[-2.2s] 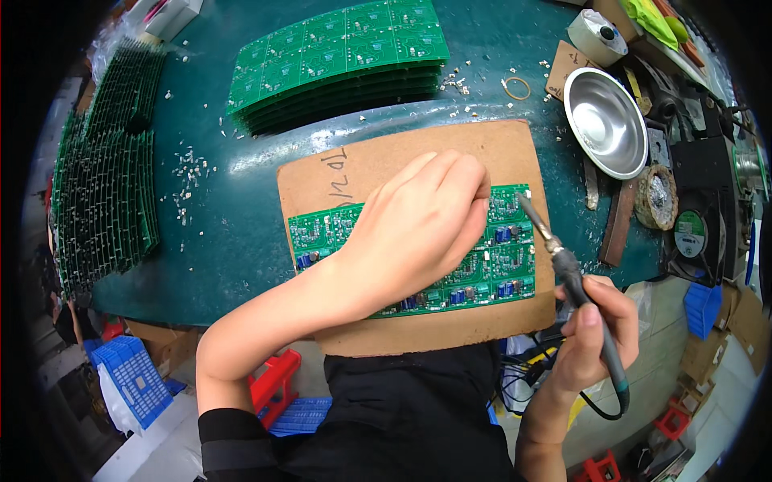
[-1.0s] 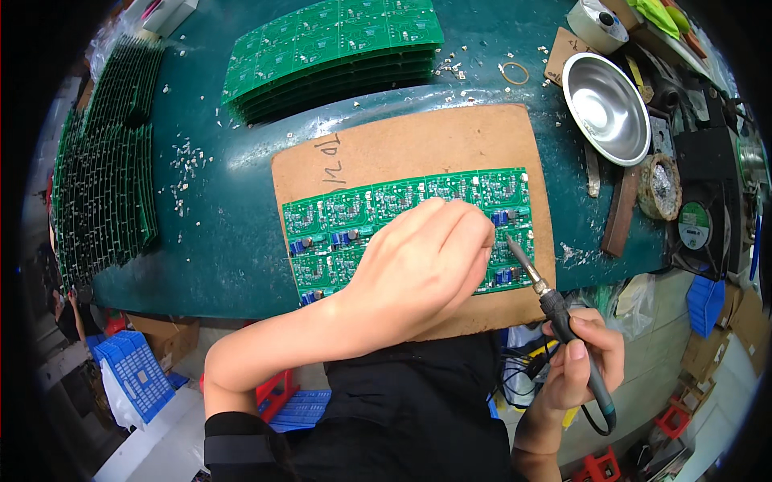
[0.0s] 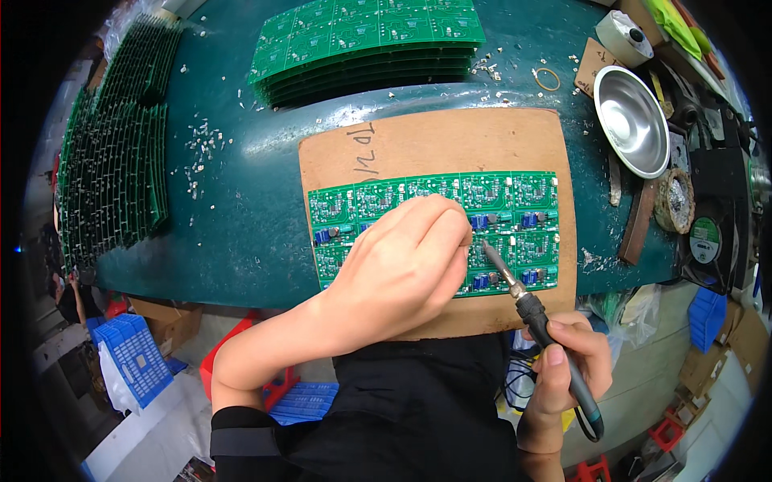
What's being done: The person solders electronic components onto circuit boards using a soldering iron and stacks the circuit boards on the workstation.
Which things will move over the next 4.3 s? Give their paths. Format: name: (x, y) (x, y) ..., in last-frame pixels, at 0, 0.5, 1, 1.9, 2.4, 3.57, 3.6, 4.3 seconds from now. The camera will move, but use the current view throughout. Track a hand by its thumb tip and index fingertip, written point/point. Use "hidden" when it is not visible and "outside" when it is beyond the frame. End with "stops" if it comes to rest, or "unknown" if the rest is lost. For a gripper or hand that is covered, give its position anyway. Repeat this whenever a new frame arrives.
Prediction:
soldering iron: (533, 313) (529, 324) (487, 316) (433, 321) (397, 326) (645, 354) (647, 357) (585, 267)
green circuit board panel: (437, 235) (437, 235) (437, 235) (437, 235) (437, 235) (416, 256) (400, 260) (199, 145)
left hand: (451, 248)/(459, 238) (404, 247)/(406, 236) (405, 251)/(407, 247) (363, 257)/(358, 249) (322, 261)/(314, 253) (370, 231)/(362, 205) (358, 250)/(351, 220) (237, 120)/(228, 124)
right hand: (547, 346)/(557, 321) (544, 365)/(555, 343) (498, 350)/(511, 328) (447, 356)/(454, 332) (409, 365)/(418, 340) (666, 310)/(666, 290) (670, 319)/(670, 298) (527, 316)/(562, 296)

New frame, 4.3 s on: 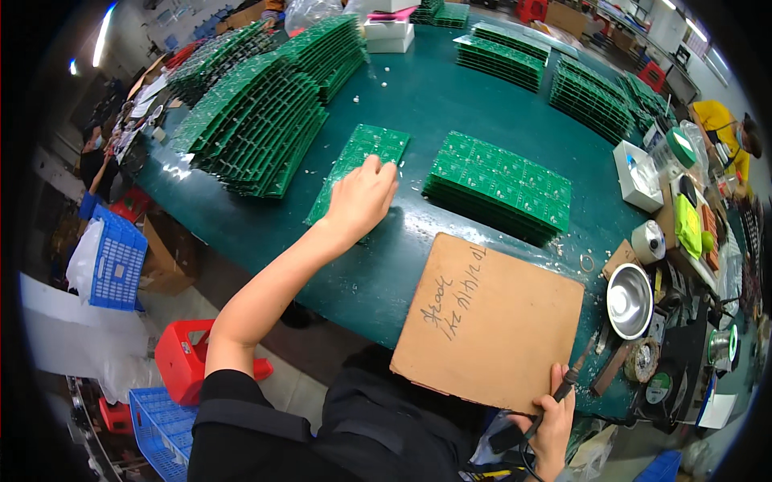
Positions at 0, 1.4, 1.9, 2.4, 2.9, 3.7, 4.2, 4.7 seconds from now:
soldering iron: (564, 387) (613, 339) (598, 357) (643, 303) (577, 348) (473, 341) (506, 329) (552, 350)
green circuit board panel: (502, 178) hidden hidden (512, 316) (486, 338) (485, 330) (488, 330) (497, 328)
cardboard pad with pink foam backing: (491, 323) (485, 298) (473, 312) (500, 352) (488, 328) stops
left hand: (394, 184)/(385, 181) (399, 274)/(416, 271) (378, 284)/(401, 281) (407, 284)/(434, 270) (406, 303)/(421, 310) (424, 286)/(428, 280) (429, 281)/(430, 276) (460, 296)/(468, 290)
right hand: (512, 414)/(544, 402) (604, 336)/(608, 344) (578, 350)/(593, 356) (609, 358)/(626, 329) (557, 376)/(561, 369) (473, 372)/(482, 349) (498, 368)/(513, 342) (546, 390)/(563, 364)

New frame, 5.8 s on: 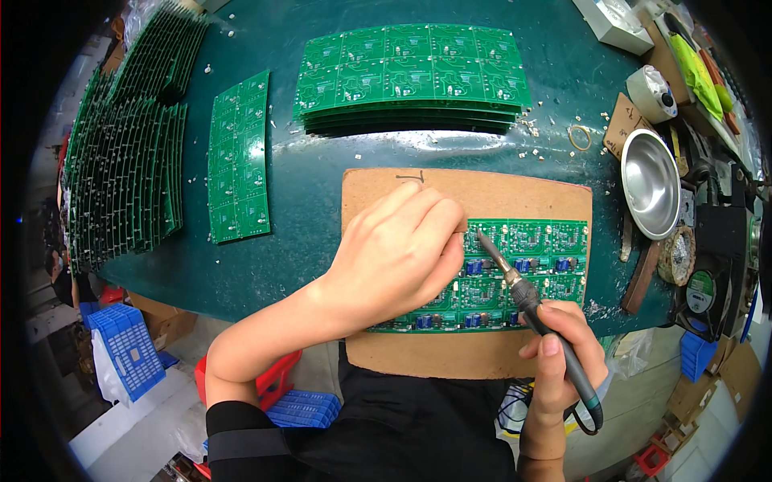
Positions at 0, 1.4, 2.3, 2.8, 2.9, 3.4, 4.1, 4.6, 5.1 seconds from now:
soldering iron: (526, 296) (600, 294) (656, 332) (607, 345) (598, 344) (591, 339) (558, 344) (567, 352) (521, 348)
left hand: (447, 237)/(451, 228) (537, 233)/(537, 220) (540, 233)/(538, 224) (512, 332)/(524, 332) (522, 309)/(535, 307) (534, 282)/(541, 277) (490, 282)/(493, 279) (467, 290)/(468, 287) (447, 282)/(448, 279)
right hand: (540, 336)/(541, 306) (617, 332)/(614, 303) (661, 317)/(675, 301) (615, 379)/(622, 355) (608, 375)/(613, 355) (605, 366)/(608, 346) (570, 376)/(574, 354) (576, 389)/(582, 364) (530, 381)/(538, 358)

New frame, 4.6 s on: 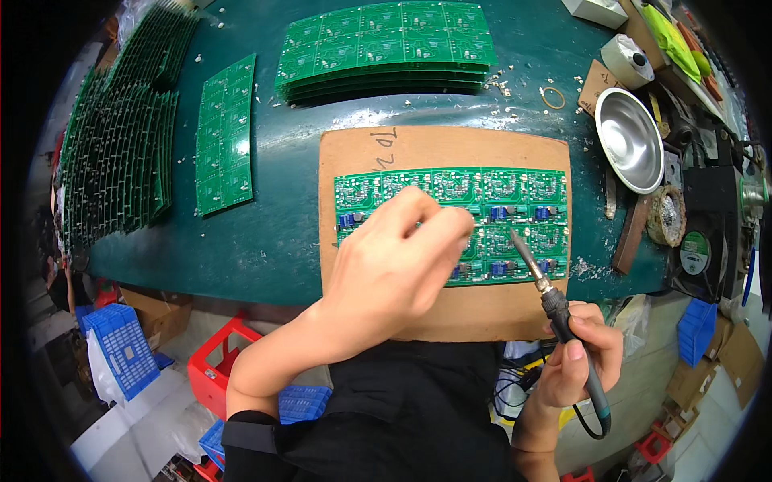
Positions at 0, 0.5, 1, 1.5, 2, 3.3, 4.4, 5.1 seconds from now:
soldering iron: (556, 306) (506, 303) (474, 307) (453, 303) (413, 308) (631, 256) (507, 160) (519, 239)
green circuit board panel: (454, 227) (454, 227) (454, 227) (454, 227) (454, 227) (451, 251) (448, 283) (446, 281)
left hand: (444, 242)/(444, 235) (424, 237)/(424, 231) (381, 244)/(378, 238) (385, 244)/(383, 237) (339, 249)/(334, 244) (331, 254)/(317, 236) (373, 336)/(372, 320) (375, 335)/(374, 321)
right hand: (570, 345)/(574, 319) (519, 337)/(525, 313) (491, 344)/(498, 318) (471, 341)/(476, 318) (426, 343)/(434, 319) (608, 275)/(618, 248) (507, 220)/(493, 199) (475, 281)/(479, 283)

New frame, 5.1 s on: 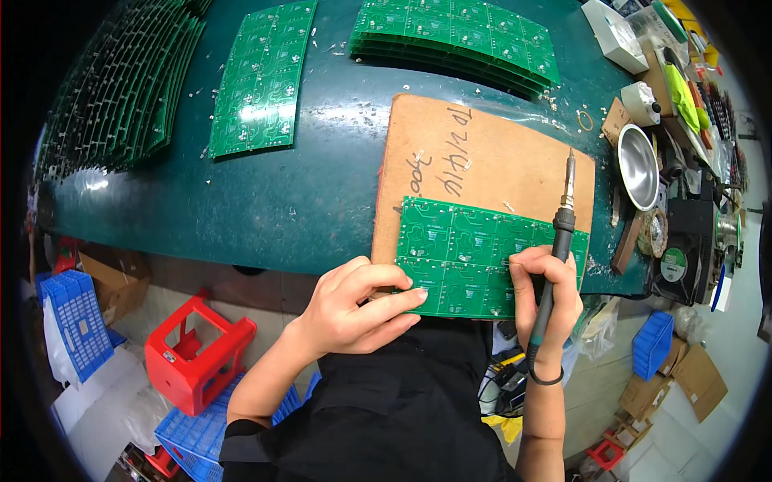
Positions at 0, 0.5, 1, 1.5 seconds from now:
soldering iron: (563, 229) (559, 239) (558, 235) (535, 222)
right hand: (516, 263)/(529, 263) (509, 275)/(517, 269) (512, 275)/(518, 271) (511, 287)/(510, 266)

